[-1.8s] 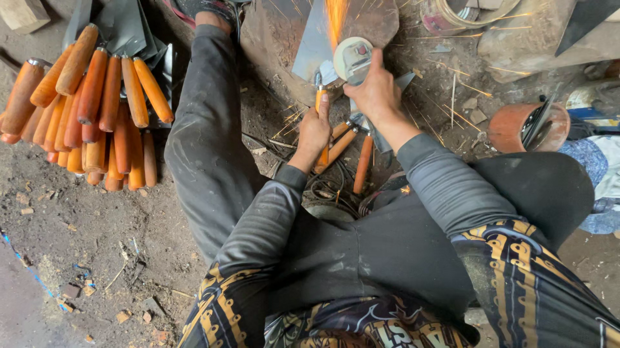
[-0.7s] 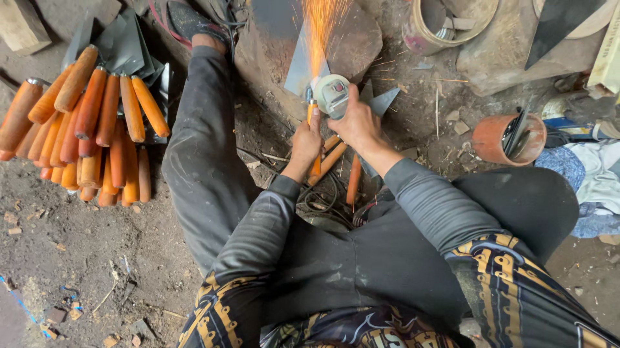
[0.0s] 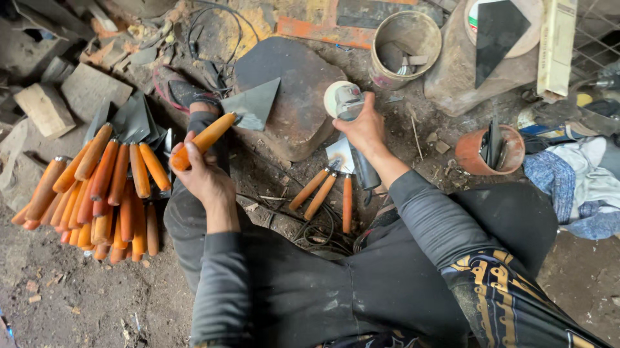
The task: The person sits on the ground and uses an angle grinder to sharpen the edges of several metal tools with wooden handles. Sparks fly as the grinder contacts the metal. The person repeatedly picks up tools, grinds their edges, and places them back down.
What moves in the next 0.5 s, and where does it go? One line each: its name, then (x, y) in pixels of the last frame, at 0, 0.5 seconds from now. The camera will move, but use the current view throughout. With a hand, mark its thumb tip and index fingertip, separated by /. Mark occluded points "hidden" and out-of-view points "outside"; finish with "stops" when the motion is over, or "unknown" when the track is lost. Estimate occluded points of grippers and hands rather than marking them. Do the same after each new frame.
teal and silver angle grinder: (356, 133) (342, 141)
pointed trowel with orange wooden handle: (232, 117) (285, 117)
left hand: (179, 143)/(179, 140) (241, 61)/(236, 64)
right hand: (336, 121)/(365, 95) (323, 142)/(343, 107)

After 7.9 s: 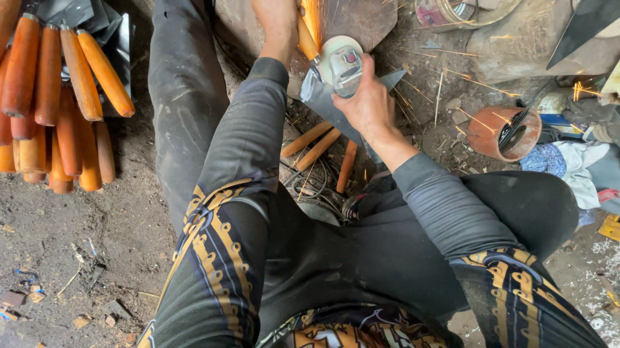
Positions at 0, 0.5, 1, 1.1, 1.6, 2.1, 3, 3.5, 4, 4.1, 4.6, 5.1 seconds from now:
teal and silver angle grinder: (358, 97) (356, 90) (360, 90) (357, 96) (382, 99) (365, 118) (347, 101) (360, 79) (366, 86) (375, 75) (492, 106) (512, 111)
pointed trowel with orange wooden handle: hidden (319, 65) (325, 67) (323, 70) (323, 103) (337, 141) (316, 151) (67, 132) (1, 37) outside (28, 38) (28, 38)
pointed trowel with brown wooden handle: (332, 123) (332, 123) (332, 123) (332, 123) (332, 123) (332, 123) (332, 123) (332, 123) (332, 123) (332, 123) (332, 123) (345, 133)
right hand: (338, 93)/(369, 53) (334, 90)/(364, 49) (337, 90)/(368, 49) (337, 93)/(367, 52) (360, 93)/(393, 59) (344, 116)/(374, 80) (327, 111)/(351, 64) (339, 82)/(377, 38) (348, 82)/(387, 36) (359, 80)/(402, 36) (483, 94)/(541, 65) (495, 110)/(556, 75)

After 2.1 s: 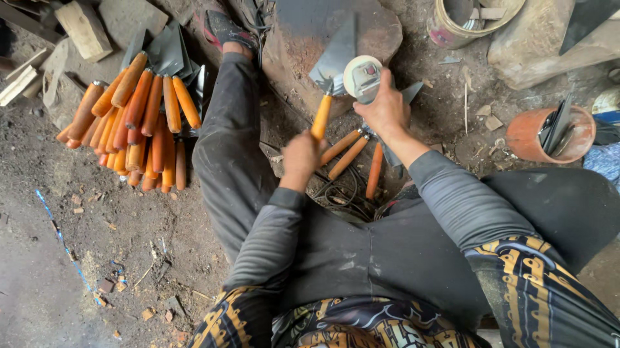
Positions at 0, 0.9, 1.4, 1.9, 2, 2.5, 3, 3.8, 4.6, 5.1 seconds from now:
teal and silver angle grinder: (376, 104) (360, 92) (367, 69) (372, 73) (379, 63) (479, 72) (497, 72) (355, 102) stops
pointed trowel with orange wooden handle: (328, 94) (311, 99) (151, 73) (125, 55) (119, 50) (139, 39) stops
pointed trowel with brown wooden handle: (360, 131) (360, 131) (360, 131) (360, 131) (360, 131) (360, 131) (367, 129) (326, 98) (331, 96) (331, 100)
left hand: (326, 136)/(310, 137) (332, 143)/(322, 134) (228, 105)/(210, 94) (126, 95)/(102, 87) (133, 95)/(103, 85) (325, 128)/(319, 127) (366, 150)/(356, 136) (332, 112)/(327, 122) stops
right hand: (357, 104)/(381, 71) (343, 102)/(362, 60) (350, 73)/(378, 33) (357, 73)/(386, 31) (366, 70)/(398, 28) (467, 61)/(520, 30) (478, 73)/(533, 36) (342, 110)/(359, 69) stops

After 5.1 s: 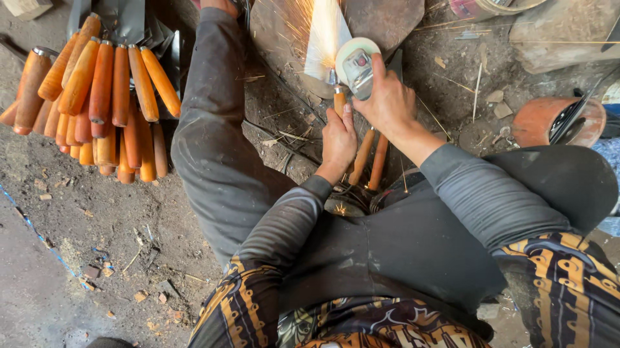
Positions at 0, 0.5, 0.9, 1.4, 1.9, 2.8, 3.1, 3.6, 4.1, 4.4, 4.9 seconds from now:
teal and silver angle grinder: (369, 90) (368, 85) (371, 88) (376, 91) (387, 85) (373, 89) (376, 90) (375, 91) (375, 94) stops
right hand: (355, 101)/(376, 54) (355, 93)/(377, 45) (356, 99)/(377, 54) (360, 103)/(383, 57) (366, 98)/(392, 54) (357, 99)/(382, 51) (354, 97)/(383, 50) (355, 98)/(384, 55) (356, 103)/(385, 59) stops

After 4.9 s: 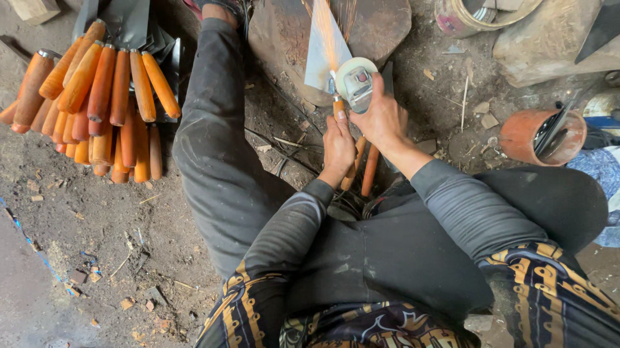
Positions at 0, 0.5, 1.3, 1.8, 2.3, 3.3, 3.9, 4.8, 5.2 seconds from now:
teal and silver angle grinder: (368, 106) (368, 101) (368, 93) (367, 100) (374, 99) (370, 90) (406, 72) (366, 102) (364, 105)
pointed trowel with brown wooden handle: (337, 98) (336, 94) (335, 98) (334, 98) (331, 98) (329, 99) (242, 63) (314, 71) (319, 72)
left hand: (340, 111)/(342, 123) (340, 111)/(340, 124) (339, 112)/(337, 126) (338, 111)/(336, 127) (335, 112)/(334, 128) (331, 114)/(327, 124) (196, 80)/(196, 72) outside outside
right hand: (348, 112)/(375, 72) (350, 110)/(375, 68) (346, 102)/(372, 57) (350, 105)/(374, 65) (353, 105)/(379, 68) (349, 93)/(375, 57) (383, 61)/(427, 21) (348, 114)/(371, 71) (346, 116)/(367, 70)

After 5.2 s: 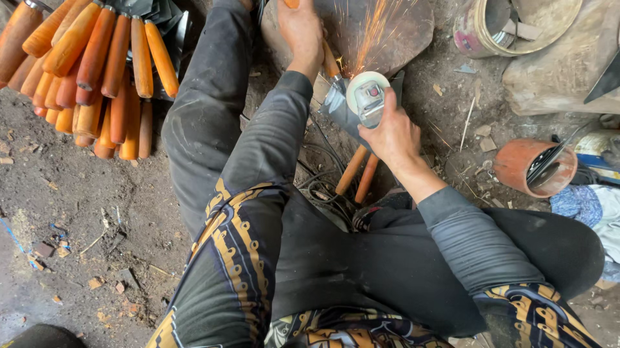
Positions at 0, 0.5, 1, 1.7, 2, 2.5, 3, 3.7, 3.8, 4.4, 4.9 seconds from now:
teal and silver angle grinder: (380, 121) (374, 106) (375, 108) (376, 97) (378, 104) (381, 108) (376, 108) (378, 107) (377, 106) (377, 104) (378, 111)
left hand: outside outside/(323, 9) (328, 1)/(327, 10) (328, 2)/(329, 12) (320, 2)/(322, 12) (315, 2)/(316, 10) (313, 2)/(314, 8) (320, 5)/(320, 14) stops
right hand: (360, 128)/(389, 87) (354, 113)/(385, 71) (355, 117)/(383, 75) (358, 102)/(386, 61) (359, 106)/(390, 66) (362, 115)/(391, 73) (356, 113)/(387, 76) (357, 106)/(387, 71) (356, 105)/(387, 72) (355, 105)/(385, 69) (356, 117)/(386, 78)

